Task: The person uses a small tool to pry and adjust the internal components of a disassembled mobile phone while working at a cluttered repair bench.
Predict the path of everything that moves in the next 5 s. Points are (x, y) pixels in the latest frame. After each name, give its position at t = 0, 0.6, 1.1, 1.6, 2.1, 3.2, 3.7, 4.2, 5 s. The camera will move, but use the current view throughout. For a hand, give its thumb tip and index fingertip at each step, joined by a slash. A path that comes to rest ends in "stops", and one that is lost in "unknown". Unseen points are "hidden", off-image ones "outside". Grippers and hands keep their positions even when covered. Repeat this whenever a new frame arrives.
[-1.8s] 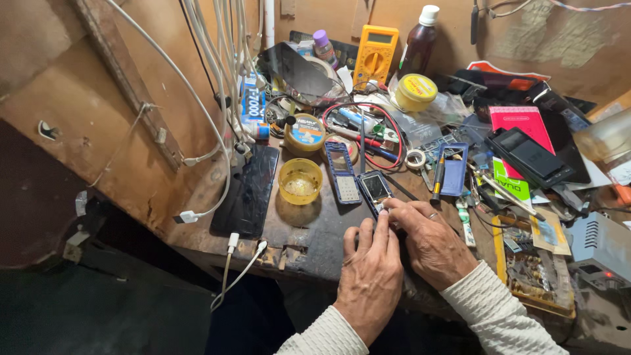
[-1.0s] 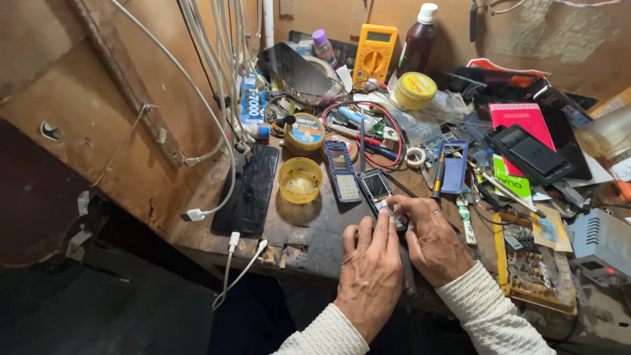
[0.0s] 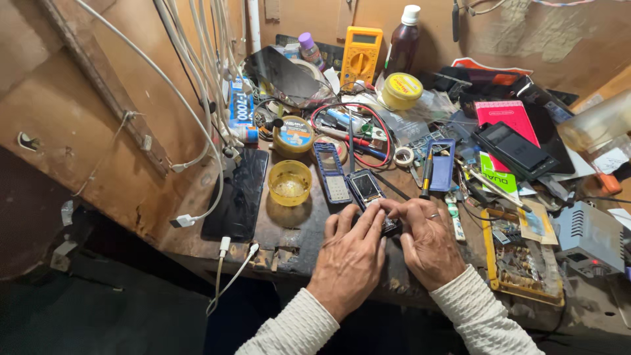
opened keypad phone body: (373, 199) (372, 199) (372, 200) (373, 199) (371, 192) (367, 187) (365, 186) (366, 186) (369, 194)
left hand: (383, 242)/(379, 210) (383, 246)/(383, 209) (384, 251)/(387, 213) (376, 235)/(382, 214) (376, 226)/(382, 208) (372, 227)/(380, 203) (369, 228)/(377, 201) (373, 227)/(379, 204) (351, 207)/(326, 166)
right hand: (409, 234)/(391, 206) (417, 240)/(403, 223) (417, 241)/(403, 215) (421, 184)/(422, 168) (426, 146)/(424, 133) (385, 228)/(384, 193) (386, 228)/(383, 194) (387, 228)/(385, 196) (399, 224)/(399, 198)

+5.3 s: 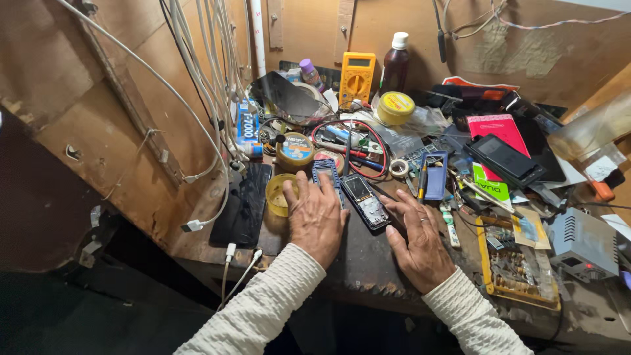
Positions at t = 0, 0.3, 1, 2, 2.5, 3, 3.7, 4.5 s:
blue phone front housing with keypad: (327, 176) (327, 171) (339, 170) (375, 186) (360, 189) (359, 190) (361, 205) (361, 206)
left hand: (346, 211)/(320, 172) (333, 198)/(319, 185) (350, 196)/(319, 166) (340, 214)/(334, 204) (336, 217)/(333, 207) (336, 217)/(333, 208) (344, 196)/(345, 184) (343, 196)/(345, 187)
right hand: (391, 230)/(390, 204) (389, 229)/(390, 205) (393, 223)/(394, 201) (366, 204)/(378, 183) (352, 207)/(364, 181) (350, 206)/(366, 188) (350, 221)/(368, 200) (351, 223)/(368, 198)

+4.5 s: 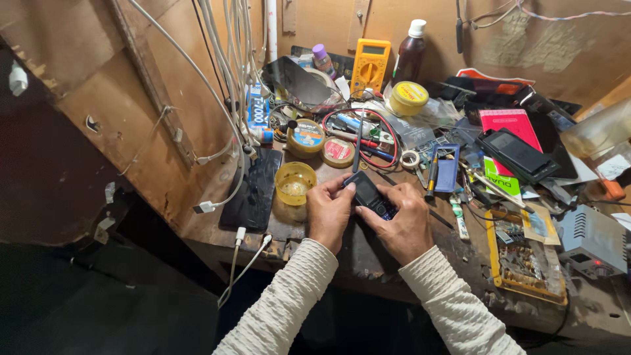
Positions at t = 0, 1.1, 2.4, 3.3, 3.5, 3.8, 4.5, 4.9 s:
opened keypad phone body: (370, 198) (376, 194) (369, 184) (383, 199) (383, 199) (381, 201) (381, 201) (372, 191)
blue phone front housing with keypad: (371, 195) (373, 192) (366, 181) (386, 196) (386, 196) (383, 199) (383, 199) (373, 188)
left hand: (353, 184)/(356, 175) (370, 189)/(364, 158) (371, 192)/(366, 168) (389, 207)/(369, 168) (388, 205)/(367, 166) (385, 208)/(363, 165) (387, 211)/(366, 165) (382, 206)/(363, 166)
right hand: (361, 211)/(379, 188) (374, 205)/(369, 170) (381, 199)/(371, 175) (387, 191)/(378, 182) (386, 191)/(379, 182) (384, 195)/(378, 184) (383, 193)/(374, 182) (372, 205)/(370, 188)

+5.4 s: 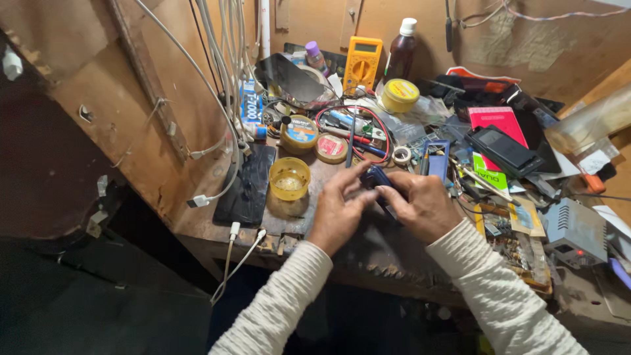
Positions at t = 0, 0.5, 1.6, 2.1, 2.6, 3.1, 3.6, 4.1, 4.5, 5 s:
metal tweezers: (417, 171) (417, 171) (417, 171) (417, 171) (417, 171) (430, 151) (445, 127) (460, 161) (422, 180) (399, 177)
left hand: (376, 195)/(370, 159) (372, 185)/(376, 172) (366, 180)/(356, 163) stops
right hand: (381, 188)/(382, 182) (383, 195)/(381, 181) (382, 196)/(390, 175) (399, 165)/(403, 161) (426, 152)/(431, 151) (412, 172)/(420, 169) (454, 125)/(460, 120) (448, 197)/(438, 178) (420, 177)/(402, 186) (395, 190)/(399, 185)

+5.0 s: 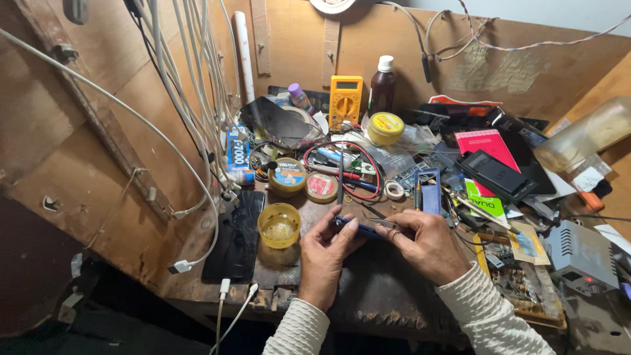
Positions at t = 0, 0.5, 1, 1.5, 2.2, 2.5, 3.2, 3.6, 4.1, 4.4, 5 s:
opened keypad phone body: (364, 231) (365, 208) (371, 200) (373, 186) (368, 185) (367, 185) stops
blue phone front housing with keypad: (365, 229) (366, 206) (373, 197) (374, 183) (369, 182) (368, 182) stops
metal tweezers: (381, 223) (385, 203) (413, 179) (405, 157) (383, 185) (380, 184) (378, 182) (377, 181) (377, 180) (367, 177) (365, 177)
left hand: (352, 225)/(342, 206) (350, 199)/(348, 184) (351, 186)/(349, 173) (354, 174)/(350, 162) (353, 175)/(352, 162) (352, 176)/(351, 163) (353, 175)/(351, 162) (353, 175)/(352, 161) (348, 173)/(351, 162) stops
right hand: (381, 231)/(386, 224) (380, 211)/(383, 204) (403, 188)/(399, 195) (408, 170)/(407, 170) (393, 197)/(395, 187) (389, 195)/(393, 186) (386, 194)/(388, 183) (386, 194)/(386, 184) (386, 193)/(387, 183) (375, 190)/(376, 179) (373, 191)/(373, 180)

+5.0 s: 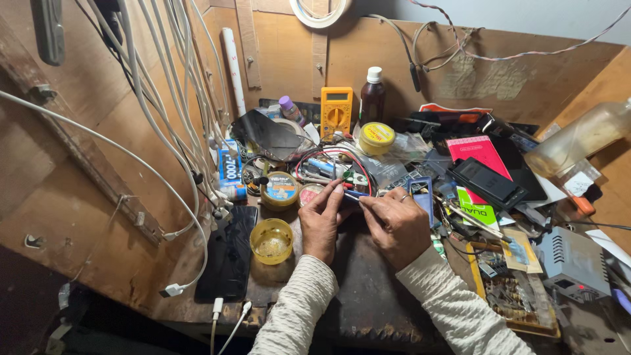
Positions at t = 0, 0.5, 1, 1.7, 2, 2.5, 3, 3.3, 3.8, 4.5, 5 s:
opened keypad phone body: (354, 198) (364, 202) (356, 197) (350, 190) (352, 191) (355, 196) (366, 206) (356, 199) stops
blue phone front housing with keypad: (355, 195) (365, 199) (355, 194) (344, 187) (346, 186) (352, 193) (366, 203) (356, 196) stops
metal tweezers: (354, 197) (391, 194) (374, 187) (369, 189) (371, 190) (370, 194) (396, 199) hidden hidden hidden hidden
left hand: (339, 190)/(342, 179) (338, 189)/(341, 178) (338, 188)/(344, 176) (336, 189)/(336, 172) (339, 191)/(337, 172) (343, 188)/(341, 173) (340, 189)/(340, 176) (338, 190)/(338, 178) (341, 192)/(340, 179) (345, 198)/(345, 186) (346, 201)/(347, 189)
right hand: (364, 208)/(363, 197) (391, 196)/(394, 188) (364, 202)/(359, 190) (360, 207)/(352, 184) (360, 208)/(352, 185) (358, 206)/(355, 190) (397, 195)/(403, 194) (366, 208)/(372, 189) (353, 208)/(353, 196) (364, 203)/(362, 189) (358, 204)/(358, 193)

